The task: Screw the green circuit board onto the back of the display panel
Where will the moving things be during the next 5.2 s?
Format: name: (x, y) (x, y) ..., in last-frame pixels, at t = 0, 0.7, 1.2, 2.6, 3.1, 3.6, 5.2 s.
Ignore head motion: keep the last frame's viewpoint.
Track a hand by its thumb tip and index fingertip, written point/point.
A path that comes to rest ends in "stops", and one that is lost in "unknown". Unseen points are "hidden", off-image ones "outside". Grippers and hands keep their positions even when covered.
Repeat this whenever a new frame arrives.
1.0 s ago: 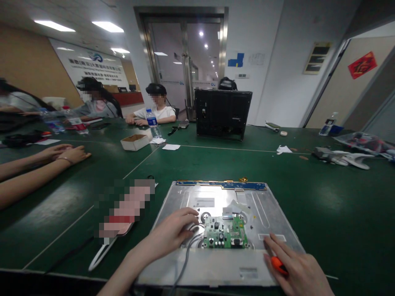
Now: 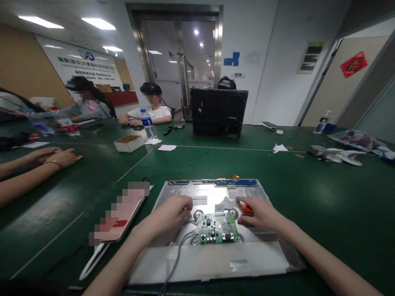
orange and black screwdriver: (247, 210) (246, 200) (247, 199) (205, 196) (240, 234) (241, 220) (246, 231)
green circuit board: (217, 229) (217, 229) (217, 229) (214, 229) (213, 229) (213, 216) (216, 229)
left hand: (142, 214)/(144, 217) (146, 209)/(147, 212) (149, 205)/(151, 207) (142, 228)/(148, 223) (149, 224)/(153, 225) (146, 218)/(155, 219) (152, 240)/(156, 218)
right hand: (193, 223)/(189, 201) (196, 207)/(195, 204) (197, 205)/(196, 205) (156, 205)/(158, 201) (196, 234)/(187, 223) (192, 221)/(185, 216) (198, 229)/(188, 222)

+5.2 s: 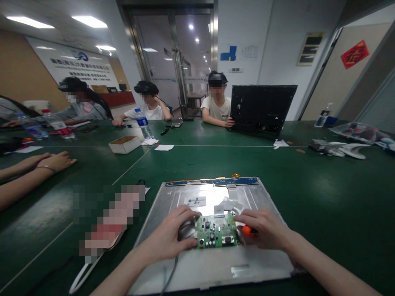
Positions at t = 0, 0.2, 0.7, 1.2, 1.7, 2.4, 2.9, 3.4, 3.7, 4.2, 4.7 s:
orange and black screwdriver: (249, 231) (264, 221) (271, 214) (266, 205) (263, 199) (260, 198) (251, 191) (241, 191) stops
green circuit board: (217, 232) (217, 232) (214, 234) (221, 225) (224, 223) stops
silver display panel: (212, 232) (212, 232) (212, 232) (219, 223) (221, 221) (222, 216) (221, 222) stops
left hand: (150, 244)/(155, 220) (150, 244)/(155, 219) (147, 247)/(151, 216) (156, 233)/(160, 207) (156, 203)/(157, 191) (162, 197)/(164, 189) (164, 199)/(165, 191) (163, 201)/(164, 193) (164, 199)/(163, 192) (157, 196)/(156, 196) (157, 199)/(155, 201)
right hand: (198, 231)/(188, 223) (209, 213)/(201, 210) (232, 188)/(212, 205) (223, 183)/(211, 199) (223, 181)/(211, 198) (222, 180)/(211, 197) (208, 171)/(199, 190) (196, 171)/(188, 190) (196, 170)/(187, 189) stops

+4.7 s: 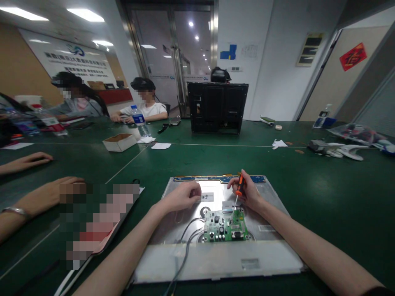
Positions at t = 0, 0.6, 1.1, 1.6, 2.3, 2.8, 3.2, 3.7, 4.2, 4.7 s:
orange and black screwdriver: (239, 192) (237, 193) (237, 193) (236, 193) (235, 193) (240, 173) (216, 179) (214, 175) (208, 182) (208, 182)
small dark screw: (201, 197) (208, 211) (208, 210) (208, 210) (208, 210) stops
left hand: (155, 199)/(153, 201) (162, 214)/(162, 215) (161, 214)/(162, 214) stops
right hand: (194, 171)/(184, 189) (193, 171)/(184, 189) (192, 172)/(185, 189) (192, 172)/(185, 189) (193, 172)/(186, 188) (198, 157)/(193, 173) (156, 189)/(166, 191) (165, 189)/(164, 173) (160, 194)/(159, 181) (162, 195)/(160, 181)

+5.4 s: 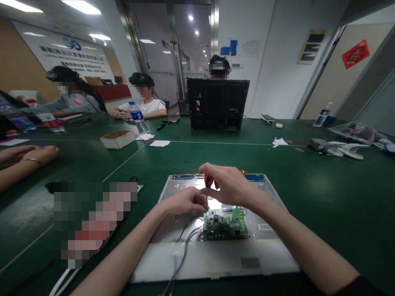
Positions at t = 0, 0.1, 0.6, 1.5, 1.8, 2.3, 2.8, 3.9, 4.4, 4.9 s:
right hand: (159, 192)/(155, 178) (162, 192)/(156, 179) (162, 192)/(157, 182) (166, 193)/(154, 181) (161, 191)/(157, 182) (164, 191)/(156, 182) (166, 194)/(157, 181) (163, 197)/(162, 189) stops

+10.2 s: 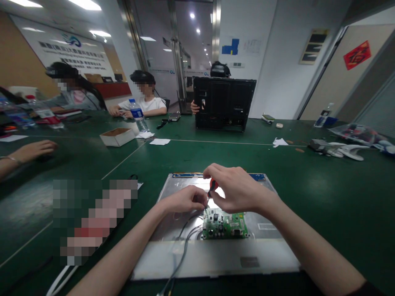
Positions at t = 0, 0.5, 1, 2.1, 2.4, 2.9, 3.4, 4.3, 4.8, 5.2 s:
right hand: (166, 194)/(161, 183) (164, 196)/(163, 188) (165, 195)/(161, 184) (157, 195)/(161, 185) (162, 189)/(163, 185) stops

